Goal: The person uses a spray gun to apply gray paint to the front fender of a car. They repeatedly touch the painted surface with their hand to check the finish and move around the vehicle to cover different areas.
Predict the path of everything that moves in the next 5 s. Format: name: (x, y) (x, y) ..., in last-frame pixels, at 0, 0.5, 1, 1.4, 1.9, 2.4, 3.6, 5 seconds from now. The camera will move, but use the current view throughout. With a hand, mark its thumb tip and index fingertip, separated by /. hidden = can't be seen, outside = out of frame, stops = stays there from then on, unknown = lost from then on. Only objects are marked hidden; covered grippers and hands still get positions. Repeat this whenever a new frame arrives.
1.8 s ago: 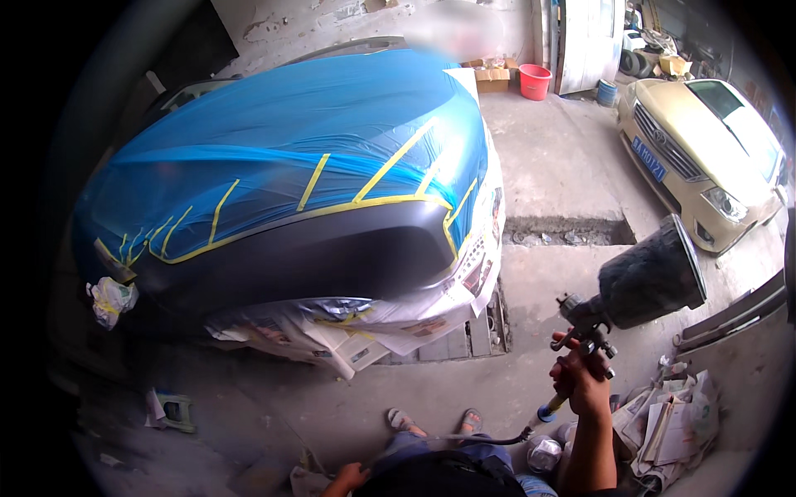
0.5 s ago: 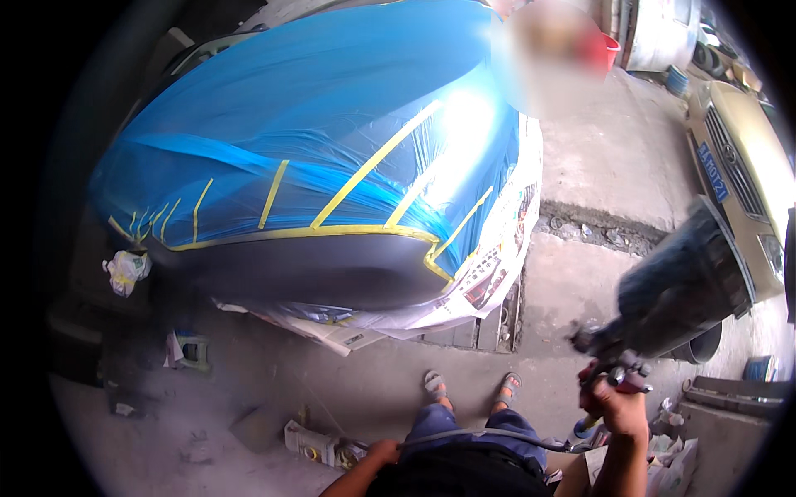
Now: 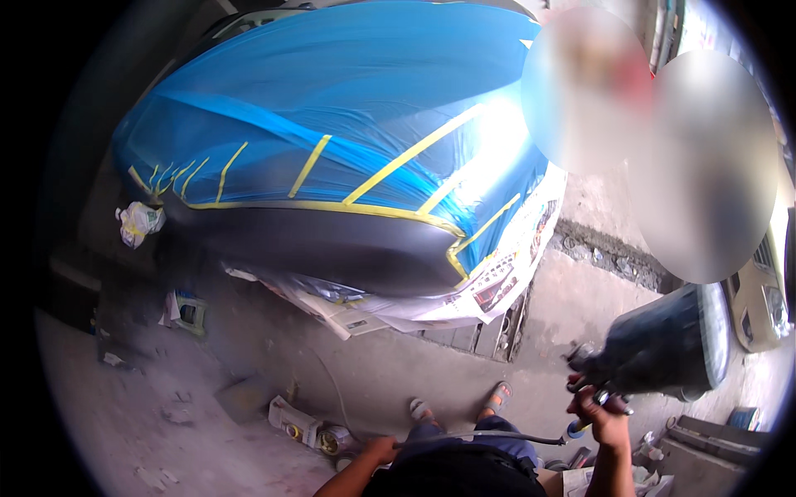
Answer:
paint spray gun with dark cup: (641, 357) (559, 425) (458, 429) (443, 429) (450, 416) (370, 397) (218, 287) (182, 296)
long air hose: (429, 439) (363, 437) (336, 432) (327, 445) (304, 435) (263, 410) (196, 335) (170, 283)
left hand: (404, 450)/(394, 447) (394, 435)/(391, 431) (365, 420)/(368, 419) (340, 423)/(346, 424) (332, 426)/(335, 422) (285, 410)/(287, 406) (207, 302)/(212, 308) (205, 242)/(200, 213)
right hand: (582, 397)/(579, 390) (487, 443)/(493, 428) (409, 442)/(414, 426) (409, 458)/(418, 458) (421, 457)/(421, 452) (359, 431)/(349, 425) (214, 326)/(221, 327) (182, 312)/(192, 310)

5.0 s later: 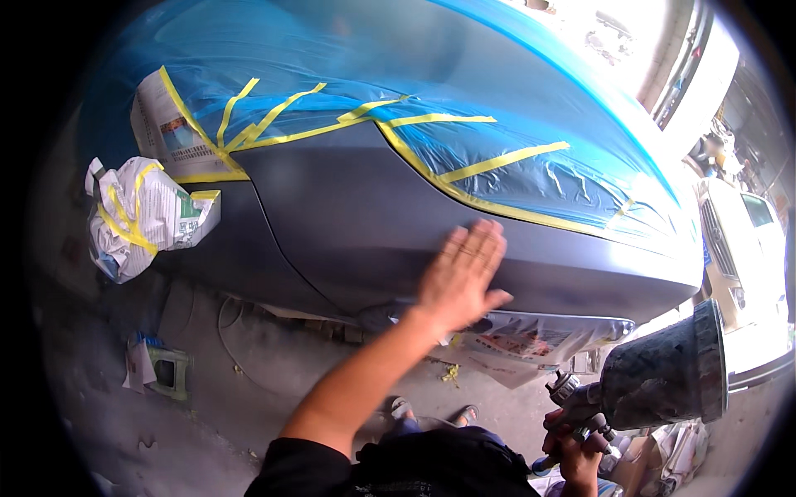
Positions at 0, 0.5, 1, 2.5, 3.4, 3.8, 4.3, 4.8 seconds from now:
paint spray gun with dark cup: (628, 388) (625, 391) (629, 398) (633, 403) (634, 402) (634, 404) (642, 408) (670, 396)
long air hose: (311, 390) (313, 406) (387, 417) (343, 415) (345, 413) (344, 409) (346, 416) (369, 420)
left hand: (499, 291)/(493, 230) (541, 310)/(531, 252) (456, 294)/(428, 249) (487, 298)/(474, 264) (515, 325)/(514, 289) (532, 344)/(540, 306) (545, 327)/(541, 283) (576, 360)/(586, 325)
right hand: (565, 432)/(555, 420) (569, 433)/(558, 425) (574, 437)/(566, 429) (576, 438)/(568, 431) (575, 439)/(570, 432) (575, 441)/(571, 432) (583, 442)/(578, 431) (614, 430)/(606, 416)

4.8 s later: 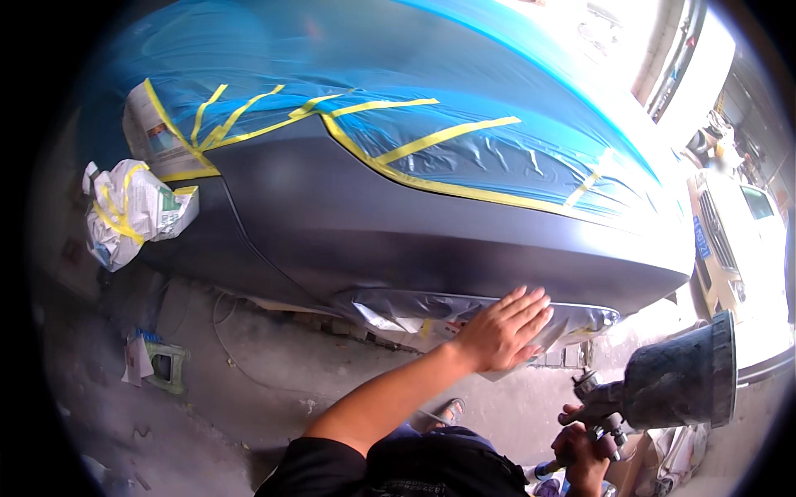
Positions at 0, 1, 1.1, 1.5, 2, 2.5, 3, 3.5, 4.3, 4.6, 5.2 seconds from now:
paint spray gun with dark cup: (647, 393) (277, 254) (314, 281) (491, 415) (575, 421) (507, 382) (307, 361) (390, 452) (657, 399) (641, 361) (643, 450)
long air hose: (317, 398) (179, 352) (186, 355) (213, 363) (224, 367) (211, 366) (190, 361) (202, 366) (276, 413) (327, 422) (362, 424)
left hand: (536, 349)/(547, 310) (316, 415)/(322, 401) (313, 413)/(319, 399) (316, 413)/(322, 398) (314, 415)/(321, 400) (318, 415)/(323, 401) (298, 415)/(303, 402) (300, 407)/(306, 394) (344, 420)/(342, 411) (354, 425)/(351, 416) (359, 419)/(354, 404)
right hand: (579, 428)/(573, 412) (239, 378)/(263, 358) (268, 398)/(297, 376) (402, 486)/(416, 453) (497, 472)/(489, 450) (394, 447)/(412, 426) (260, 415)/(277, 398) (314, 466)/(333, 450) (582, 468)/(576, 449) (578, 446)/(567, 424) (584, 476)/(583, 464)

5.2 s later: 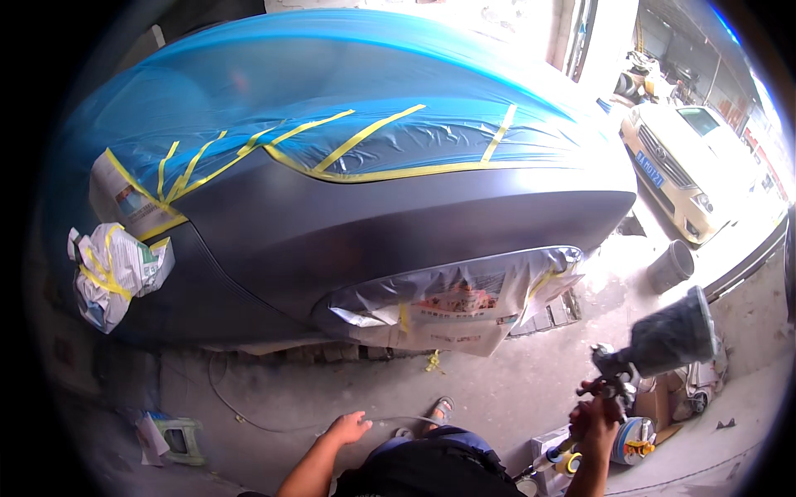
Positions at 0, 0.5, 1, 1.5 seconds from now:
paint spray gun with dark cup: (647, 350) (558, 417) (547, 429) (540, 445)
long air hose: (371, 419) (362, 452) (385, 467) (433, 471)
left hand: (371, 424)/(362, 413) (389, 434)/(390, 433) (389, 435)/(398, 439) (418, 433)/(420, 423)
right hand: (598, 395)/(593, 385) (523, 456)/(523, 452) (522, 463)/(519, 452) (542, 466)/(539, 446)

